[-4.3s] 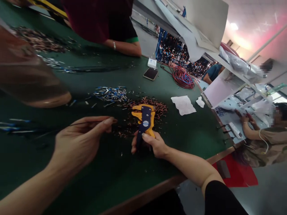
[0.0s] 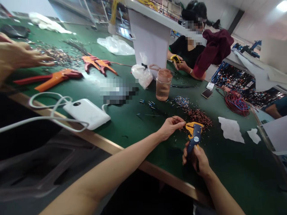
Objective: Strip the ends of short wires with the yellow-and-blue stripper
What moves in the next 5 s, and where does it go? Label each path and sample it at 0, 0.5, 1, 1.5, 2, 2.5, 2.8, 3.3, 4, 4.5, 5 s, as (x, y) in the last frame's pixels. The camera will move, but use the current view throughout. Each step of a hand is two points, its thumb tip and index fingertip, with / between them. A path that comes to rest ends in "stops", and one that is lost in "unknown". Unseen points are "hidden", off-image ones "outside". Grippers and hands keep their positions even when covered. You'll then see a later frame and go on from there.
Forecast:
yellow-and-blue wire stripper: (196, 139) (203, 136) (196, 136) (196, 135) (198, 135) (197, 136) (204, 135) (206, 135) (199, 136) (196, 139) (197, 138)
short black wire with blue tip: (161, 116) (159, 115) (159, 120) (161, 123) (164, 125) (164, 124) (164, 122) (170, 122) (162, 115) stops
left hand: (187, 124)/(184, 124) (184, 118)/(180, 119) (187, 123)/(184, 124) (191, 128)/(188, 129) (193, 131)/(189, 133) (193, 131)/(189, 132) (191, 129)/(187, 130) (192, 134)/(190, 134) (185, 118)/(182, 121) (186, 121)/(184, 123) (187, 121)/(184, 124)
right hand: (194, 146)/(186, 147) (201, 143)/(192, 139) (191, 145)/(187, 141) (190, 144)/(186, 142) (191, 143)/(189, 141) (191, 142)/(188, 149) (198, 141)/(193, 138) (202, 143)/(197, 139) (200, 150)/(190, 142) (195, 148)/(186, 146) (195, 146)/(188, 145)

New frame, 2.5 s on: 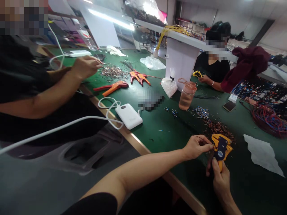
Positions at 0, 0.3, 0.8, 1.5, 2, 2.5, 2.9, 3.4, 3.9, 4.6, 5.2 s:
yellow-and-blue wire stripper: (220, 153) (229, 154) (232, 155) (224, 155) (221, 157) (221, 156) (222, 154) (219, 154) (223, 154) stops
short black wire with blue tip: (186, 134) (187, 131) (192, 132) (185, 125) (187, 126) (187, 126) (184, 126) (183, 129) (183, 130) (188, 132) (182, 129)
left hand: (217, 147)/(211, 147) (215, 144)/(209, 144) (216, 150)/(212, 150) (209, 131)/(204, 133) (210, 135)/(206, 136) (211, 135)/(206, 137) (207, 130)/(204, 134) (211, 135)/(207, 139) (212, 139)/(208, 144) (215, 145)/(211, 151) (210, 134)/(205, 138)
right hand: (213, 158)/(209, 166) (221, 159)/(215, 155) (227, 163)/(220, 156) (225, 172)/(213, 159) (219, 167)/(208, 162) (218, 165)/(210, 162) (218, 162)/(212, 156) (213, 163)/(210, 158) (216, 160)/(212, 155) (216, 160)/(212, 162) (218, 163)/(211, 155)

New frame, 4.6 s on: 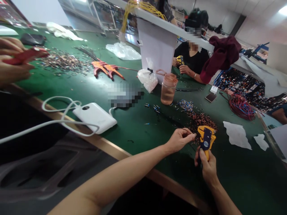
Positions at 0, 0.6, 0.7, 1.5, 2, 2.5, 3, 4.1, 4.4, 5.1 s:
short black wire with blue tip: (171, 127) (165, 125) (164, 123) (160, 133) (167, 132) (167, 131) (166, 126) (174, 127) (168, 124) (167, 131)
left hand: (198, 135)/(195, 142) (192, 126)/(189, 130) (192, 124)/(189, 128) (195, 132)/(192, 138) (198, 137)/(195, 142) (197, 136)/(194, 140) (193, 127)/(190, 130) (195, 131)/(189, 132) (193, 127)/(187, 127) (195, 134)/(193, 138)
right hand: (200, 149)/(197, 151) (201, 151)/(196, 145) (202, 153)/(193, 148) (200, 151)/(195, 146) (198, 151)/(193, 149) (203, 149)/(197, 149) (205, 155)/(192, 150) (202, 152)/(193, 156) (207, 152)/(196, 151) (198, 151)/(193, 147)

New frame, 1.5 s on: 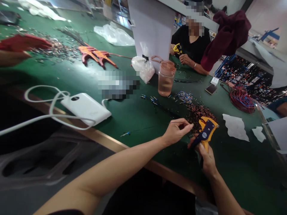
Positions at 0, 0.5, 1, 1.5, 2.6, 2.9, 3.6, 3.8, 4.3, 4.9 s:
yellow-and-blue wire stripper: (204, 136) (201, 136) (206, 135) (202, 137) (201, 137) (205, 136) (201, 136) (200, 135) (201, 136) (212, 133)
short black wire with blue tip: (157, 125) (164, 124) (165, 123) (163, 118) (172, 119) (166, 116) (164, 123) (165, 124) (167, 125) (173, 124)
left hand: (193, 125)/(190, 130) (196, 130)/(193, 134) (196, 128)/(192, 132) (192, 119)/(188, 123) (194, 124)/(187, 124) (191, 119)/(185, 119) (194, 127)/(191, 131) (196, 128)/(193, 132) (196, 131)/(195, 135) (198, 132)/(195, 135)
right hand: (199, 143)/(194, 138) (196, 143)/(191, 141) (201, 141)/(196, 141) (203, 147)/(191, 142) (200, 144)/(191, 148) (205, 144)/(194, 143) (196, 143)/(192, 139) (195, 142)/(191, 141) (196, 141)/(192, 147) (210, 141)/(200, 135)

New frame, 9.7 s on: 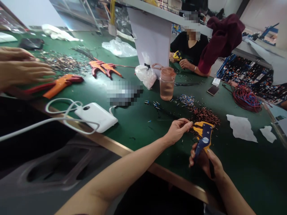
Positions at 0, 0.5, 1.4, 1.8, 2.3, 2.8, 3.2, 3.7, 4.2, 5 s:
yellow-and-blue wire stripper: (205, 140) (208, 140) (203, 139) (204, 140) (208, 138) (216, 136) (217, 136) (207, 138) (203, 141) (207, 141)
short black wire with blue tip: (170, 120) (170, 119) (171, 127) (172, 129) (172, 127) (179, 128) (177, 122) (165, 117) (169, 117) (172, 119)
left hand: (195, 123)/(192, 127) (195, 122)/(192, 126) (198, 130)/(196, 135) (199, 135)/(198, 139) (198, 132)/(197, 135) (203, 138)/(200, 141) (201, 133)/(198, 136) (190, 118)/(188, 120) (193, 120)/(190, 122) (194, 122)/(191, 123)
right hand: (208, 150)/(194, 148) (204, 149)/(198, 153) (197, 148)/(191, 146) (199, 146)/(194, 151) (203, 144)/(198, 146) (214, 145)/(204, 138) (215, 145)/(205, 139) (201, 148)/(197, 141) (198, 151)/(193, 144) (201, 148)/(197, 150)

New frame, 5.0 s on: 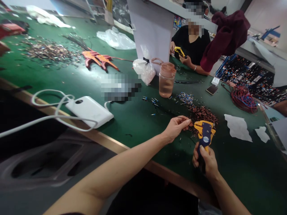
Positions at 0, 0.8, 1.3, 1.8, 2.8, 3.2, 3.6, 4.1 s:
short black wire with blue tip: (171, 116) (166, 122) (170, 125) (170, 123) (171, 117) (169, 115) (166, 119) (170, 120)
left hand: (193, 120)/(190, 122) (193, 125)/(192, 129) (196, 131)/(196, 135) (196, 128)/(194, 132) (195, 123)/(192, 125) (193, 120)/(190, 123) (193, 124)/(191, 127) (195, 128)/(193, 131)
right hand: (199, 147)/(195, 149) (198, 144)/(195, 139) (198, 144)/(194, 143) (203, 143)/(198, 143) (201, 149)/(194, 151) (204, 147)/(194, 144) (199, 146)/(195, 140) (197, 146)/(193, 142)

